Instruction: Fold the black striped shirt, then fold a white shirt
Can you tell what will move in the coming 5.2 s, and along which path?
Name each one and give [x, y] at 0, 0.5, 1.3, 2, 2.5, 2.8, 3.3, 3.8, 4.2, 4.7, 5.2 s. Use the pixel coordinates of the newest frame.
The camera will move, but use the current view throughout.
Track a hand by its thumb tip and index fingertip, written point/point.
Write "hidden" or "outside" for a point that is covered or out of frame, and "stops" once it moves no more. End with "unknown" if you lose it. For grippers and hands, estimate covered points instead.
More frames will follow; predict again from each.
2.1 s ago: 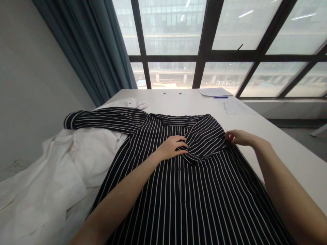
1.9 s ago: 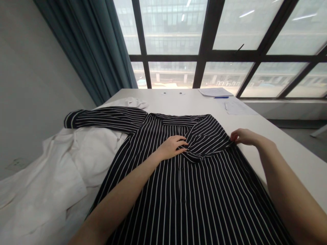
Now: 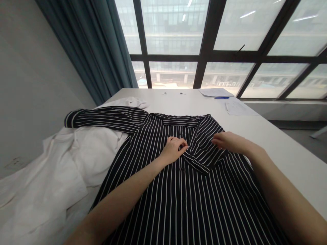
left hand: [188, 147]/[187, 147] [187, 147]/[193, 144] [191, 154]/[195, 150] [206, 177]/[212, 172] [209, 184]/[220, 172] [205, 174]/[209, 163] [205, 175]/[210, 165] [205, 172]/[206, 160] [190, 149]/[192, 143] [197, 158]/[203, 152] [203, 174]/[208, 161]
right hand: [213, 142]/[217, 148] [231, 138]/[231, 140] [204, 138]/[200, 132] [221, 131]/[214, 128] [206, 139]/[202, 133] [207, 137]/[204, 131] [211, 134]/[208, 129] [204, 130]/[201, 126] [222, 119]/[218, 115] [215, 127]/[210, 124] [205, 131]/[204, 124]

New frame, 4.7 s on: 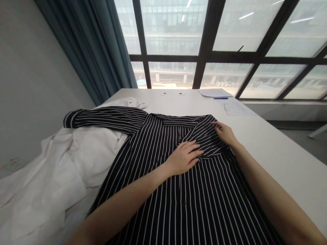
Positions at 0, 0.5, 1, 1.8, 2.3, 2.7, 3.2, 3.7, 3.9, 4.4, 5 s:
left hand: [196, 158]/[202, 152] [203, 174]/[207, 161] [203, 172]/[205, 157] [178, 135]/[180, 129] [88, 119]/[75, 119] [160, 119]/[160, 122] [150, 146]/[154, 131] [130, 140]/[139, 132] [143, 125]/[146, 123] [149, 122]/[146, 121] [145, 118]/[146, 118]
right hand: [215, 127]/[209, 124] [204, 131]/[203, 125] [202, 126]/[203, 121] [204, 132]/[202, 125] [215, 146]/[211, 139] [199, 131]/[187, 131] [192, 136]/[198, 128] [191, 147]/[187, 146] [199, 136]/[195, 135] [201, 140]/[199, 133] [201, 140]/[200, 133]

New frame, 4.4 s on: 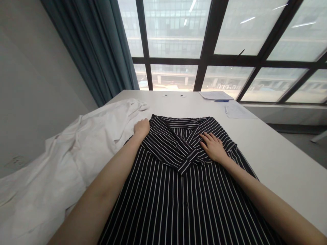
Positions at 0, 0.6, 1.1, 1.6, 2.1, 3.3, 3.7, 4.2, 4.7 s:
left hand: [149, 123]/[147, 123] [146, 120]/[147, 119] [161, 126]/[157, 121] [169, 132]/[165, 124] [173, 139]/[170, 131] [163, 131]/[158, 124] [164, 127]/[157, 121] [175, 134]/[169, 126] [165, 131]/[166, 126]
right hand: [201, 142]/[199, 135] [201, 142]/[200, 135] [201, 142]/[200, 135] [200, 142]/[196, 136] [186, 146]/[189, 149] [180, 155]/[177, 144] stops

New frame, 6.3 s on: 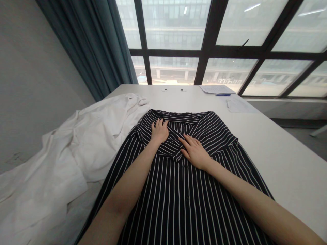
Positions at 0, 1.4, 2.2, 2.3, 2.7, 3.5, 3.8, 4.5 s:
left hand: [166, 127]/[167, 121] [166, 124]/[167, 119] [166, 123]/[170, 122] [166, 124]/[170, 123] [166, 127]/[168, 120] [169, 127]/[167, 121] [167, 127]/[164, 121] [175, 152]/[172, 139]
right hand: [181, 149]/[179, 139] [182, 149]/[179, 138] [182, 149]/[180, 139] [182, 149]/[180, 139] [182, 149]/[180, 139] [181, 150]/[179, 139] [181, 149]/[179, 139] [205, 148]/[203, 137]

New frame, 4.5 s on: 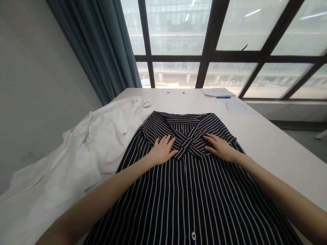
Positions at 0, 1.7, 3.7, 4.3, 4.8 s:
black striped shirt: [187, 178] [187, 183] [190, 214] [192, 210] [186, 173]
right hand: [205, 147]/[203, 137] [270, 187]/[269, 183] [267, 174]/[262, 170] [247, 160]/[249, 162] [233, 135]/[234, 129]

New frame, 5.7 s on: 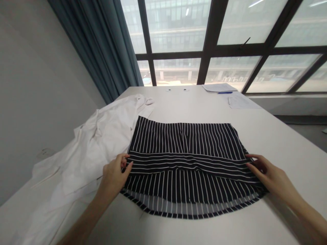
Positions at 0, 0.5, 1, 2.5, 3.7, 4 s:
black striped shirt: [190, 165] [190, 165] [190, 170] stops
left hand: [131, 162]/[129, 158] [136, 166]/[138, 156] [124, 183]/[127, 183] [185, 188]/[193, 178] [180, 166]/[183, 161] [154, 145]/[152, 135]

